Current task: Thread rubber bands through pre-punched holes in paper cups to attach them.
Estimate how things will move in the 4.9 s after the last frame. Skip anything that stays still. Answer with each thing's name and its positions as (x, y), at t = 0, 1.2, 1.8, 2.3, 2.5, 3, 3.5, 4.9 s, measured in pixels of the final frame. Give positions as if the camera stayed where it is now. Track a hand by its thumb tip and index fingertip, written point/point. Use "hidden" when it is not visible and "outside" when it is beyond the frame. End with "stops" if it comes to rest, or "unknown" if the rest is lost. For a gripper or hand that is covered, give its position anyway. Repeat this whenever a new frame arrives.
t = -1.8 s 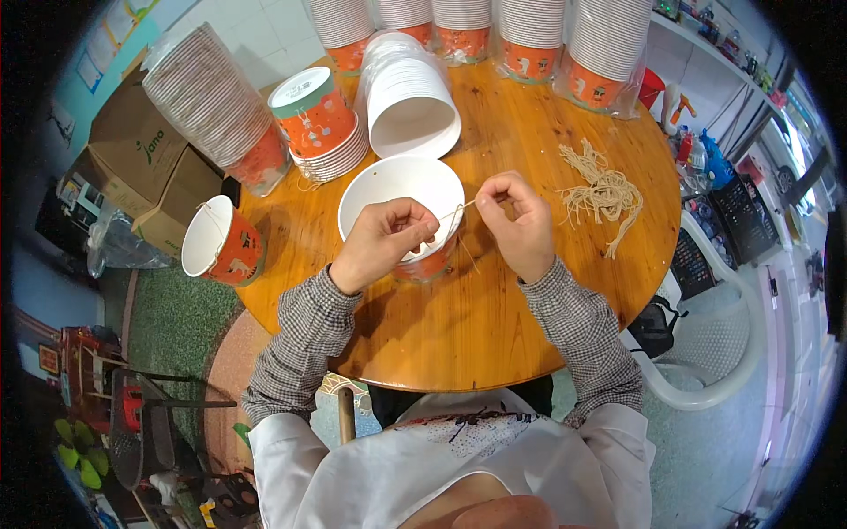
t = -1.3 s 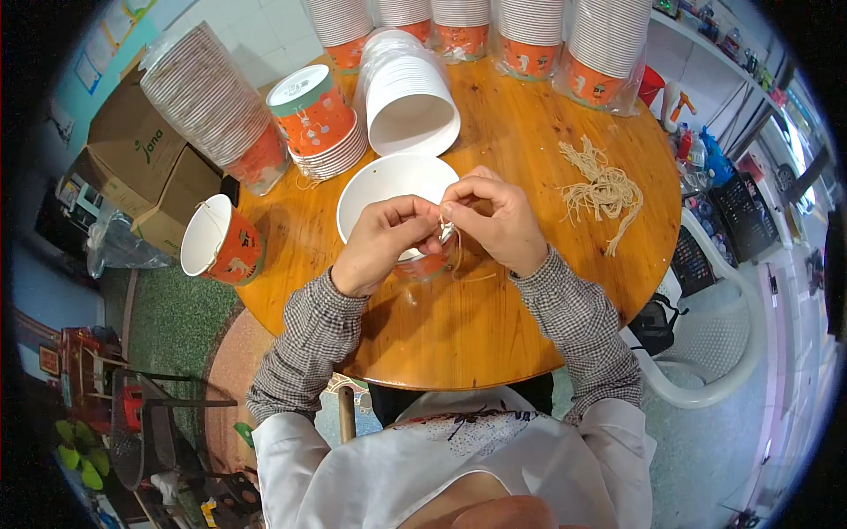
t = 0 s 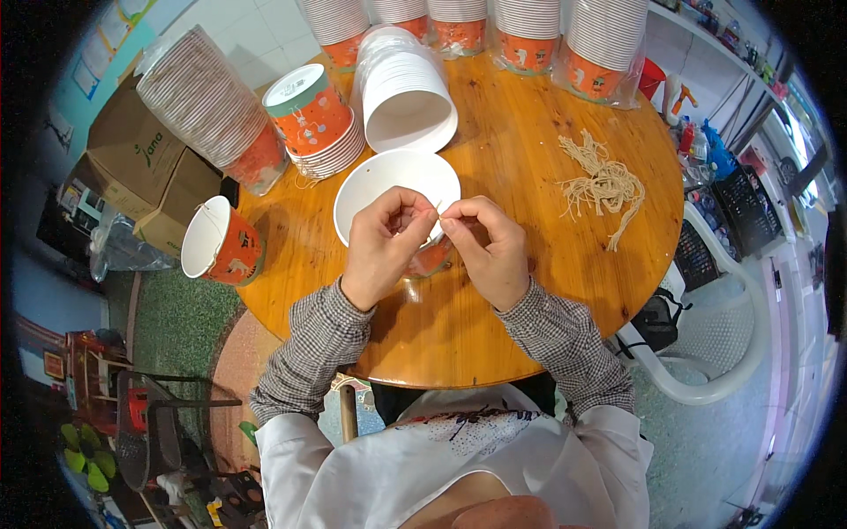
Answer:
orange paper cup with white interior: (397, 196) (405, 199) (401, 202) (402, 203) (397, 203) (396, 205) (409, 207) (493, 174)
piece of tan twine: (439, 216) (439, 238) (452, 219) (461, 213) (455, 221) (453, 240) (487, 168) (505, 185)
left hand: (432, 214)/(432, 212) (426, 212)/(436, 221) (436, 220)/(442, 221) (427, 234)/(425, 232) (422, 229)/(419, 225) (441, 238)/(442, 227) (436, 252)/(435, 247) (486, 229)/(502, 216)
right hand: (449, 221)/(450, 215) (443, 226)/(440, 203) (464, 203)/(465, 201) (487, 182)/(479, 186) (483, 189)/(471, 201) (458, 200)/(451, 200) (524, 108)/(514, 91) (555, 183)/(538, 172)

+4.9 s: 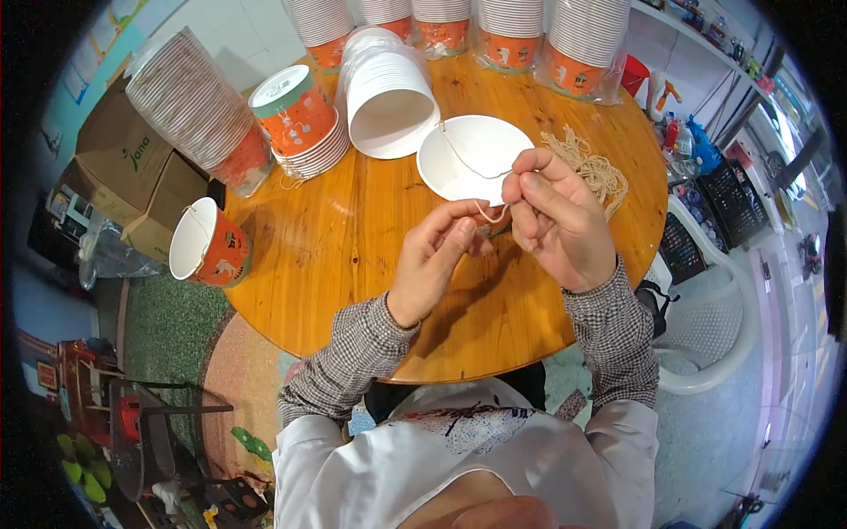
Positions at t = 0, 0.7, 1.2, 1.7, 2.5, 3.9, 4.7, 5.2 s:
orange paper cup with white interior: (475, 167) (480, 169) (476, 171) (476, 174) (476, 174) (458, 188) (467, 201) (468, 215)
piece of tan twine: (487, 177) (488, 199) (477, 208) (474, 213) (455, 241) (495, 211) (509, 244) (494, 230)
left hand: (470, 221)/(485, 208) (450, 241)/(463, 236) (447, 259)/(479, 276) (444, 298)/(449, 308) (435, 290)/(429, 293) (468, 222)/(474, 198) (470, 255)/(478, 244) (462, 261)/(459, 259)
right hand: (536, 173)/(519, 163) (516, 213)/(505, 207) (499, 224)/(485, 219) (462, 297)/(453, 286) (454, 292)/(458, 284) (509, 218)/(514, 211) (525, 234)/(532, 224) (494, 220)/(498, 215)

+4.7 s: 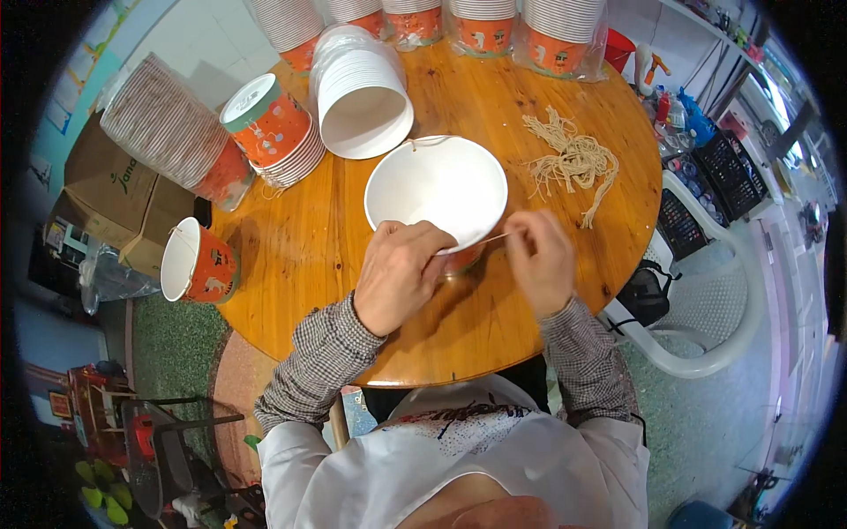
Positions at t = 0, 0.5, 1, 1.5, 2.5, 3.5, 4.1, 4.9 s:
orange paper cup with white interior: (437, 200) (439, 214) (422, 210) (419, 217) (421, 211) (420, 209) (428, 215) (425, 216)
piece of tan twine: (487, 239) (469, 227) (433, 216) (452, 216) (436, 228) (424, 208) (441, 218) (436, 220)
left hand: (445, 255)/(453, 243) (437, 263)/(434, 261) (416, 245)/(416, 239) (414, 243)/(414, 245) (435, 261)/(432, 262) (415, 263)/(417, 239) (409, 265)/(403, 249) (419, 268)/(422, 265)
right hand: (504, 227)/(510, 216) (467, 217)/(471, 211) (440, 250)/(442, 245) (466, 257)/(466, 249) (458, 253)/(458, 239) (428, 249)/(426, 239) (434, 265)/(438, 257) (437, 262)/(437, 253)

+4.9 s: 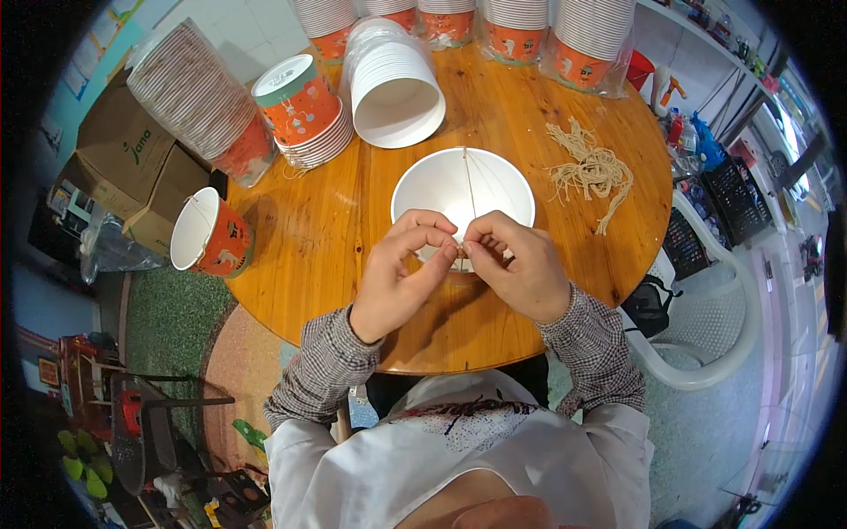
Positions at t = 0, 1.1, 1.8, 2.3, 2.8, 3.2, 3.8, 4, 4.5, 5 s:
orange paper cup with white interior: (463, 202) (468, 202) (465, 210) (468, 223) (472, 224) (473, 224) (454, 203) (437, 195) (428, 192) (428, 192)
piece of tan twine: (472, 208) (467, 204) (478, 213) (481, 230) (483, 224) (486, 219) (516, 215) (465, 234) (437, 228) (437, 228)
piece of tan twine: hidden hidden hidden hidden hidden hidden hidden hidden (567, 181) (544, 141)
left hand: (452, 251)/(454, 250) (457, 250)/(461, 243) (457, 259)/(450, 255) (432, 256)/(423, 257) (466, 283)/(456, 267) (458, 280)/(450, 278) (418, 252)/(426, 243) (377, 236)/(391, 223) (355, 238)/(355, 225) (401, 276)/(405, 263)
right hand: (470, 248)/(471, 238) (470, 241)/(468, 227) (483, 246)/(481, 238) (491, 267)/(485, 259) (480, 262)/(477, 254) (488, 260)/(481, 238) (542, 217)/(537, 207) (505, 255)/(496, 235) (568, 192)/(565, 189) (564, 148)/(560, 150)

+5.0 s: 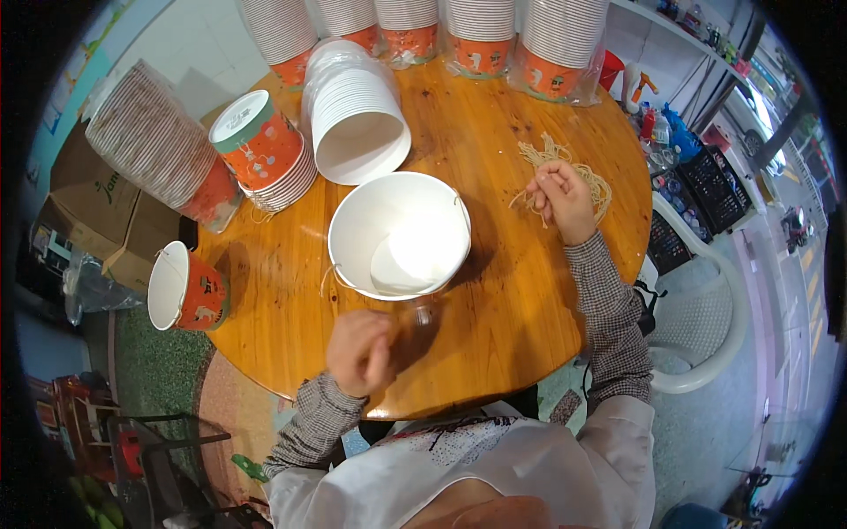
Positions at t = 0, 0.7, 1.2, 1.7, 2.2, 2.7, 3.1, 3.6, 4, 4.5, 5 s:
orange paper cup with white interior: (400, 237) (406, 237) (395, 235) (389, 233) (377, 233) (365, 226) (325, 215) (242, 94) (260, 125) (254, 130) (257, 135)
piece of tan twine: (404, 298) (404, 298) (389, 287) (395, 288) (404, 274) (410, 197) hidden hidden hidden hidden hidden
piece of tan twine: (521, 196) (489, 194) stops
left hand: (380, 331)/(382, 320) (392, 303)/(393, 278) (384, 312)/(380, 301) (395, 299)/(391, 281) (388, 301)/(394, 291) (385, 303)/(389, 285) (296, 259)/(291, 251) (209, 130)/(220, 126) (247, 170)/(252, 179) (242, 146)/(224, 124) (361, 214)/(358, 198)
right hand: (540, 174)/(536, 176) (481, 195)/(467, 176) (458, 204)/(449, 204) (451, 209)/(446, 203) (448, 239)/(439, 228) (434, 234)/(442, 204) (459, 217)/(458, 201) (445, 236)/(447, 216) (433, 254)/(430, 230) (441, 243)/(439, 236) (497, 191)/(502, 188)

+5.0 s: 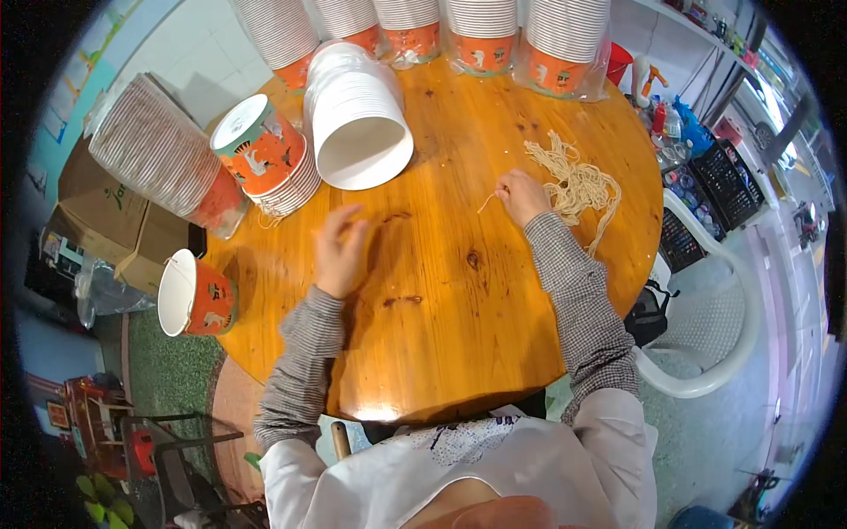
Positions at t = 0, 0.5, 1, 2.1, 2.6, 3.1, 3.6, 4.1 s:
piece of tan twine: (494, 196) (448, 229) (442, 246) (484, 180) (481, 152) (416, 132) (435, 143) (482, 184)
orange paper cup with white interior: (364, 151) (364, 151) (364, 151) (364, 151) (364, 151) (359, 154) (365, 170) (354, 235)
left hand: (361, 221)/(357, 205) (412, 223)/(448, 238) (430, 242)/(434, 255) (369, 202)/(360, 201) (338, 174)/(330, 185) (335, 178)/(328, 187) (342, 197)/(334, 203) (315, 236)/(310, 236)
right hand: (500, 191)/(505, 189) (464, 219)/(467, 221) (455, 242)/(457, 235) (445, 190)/(445, 192) (487, 156)/(487, 157) (423, 133)/(421, 134) (445, 141)/(441, 146) (494, 184)/(489, 183)

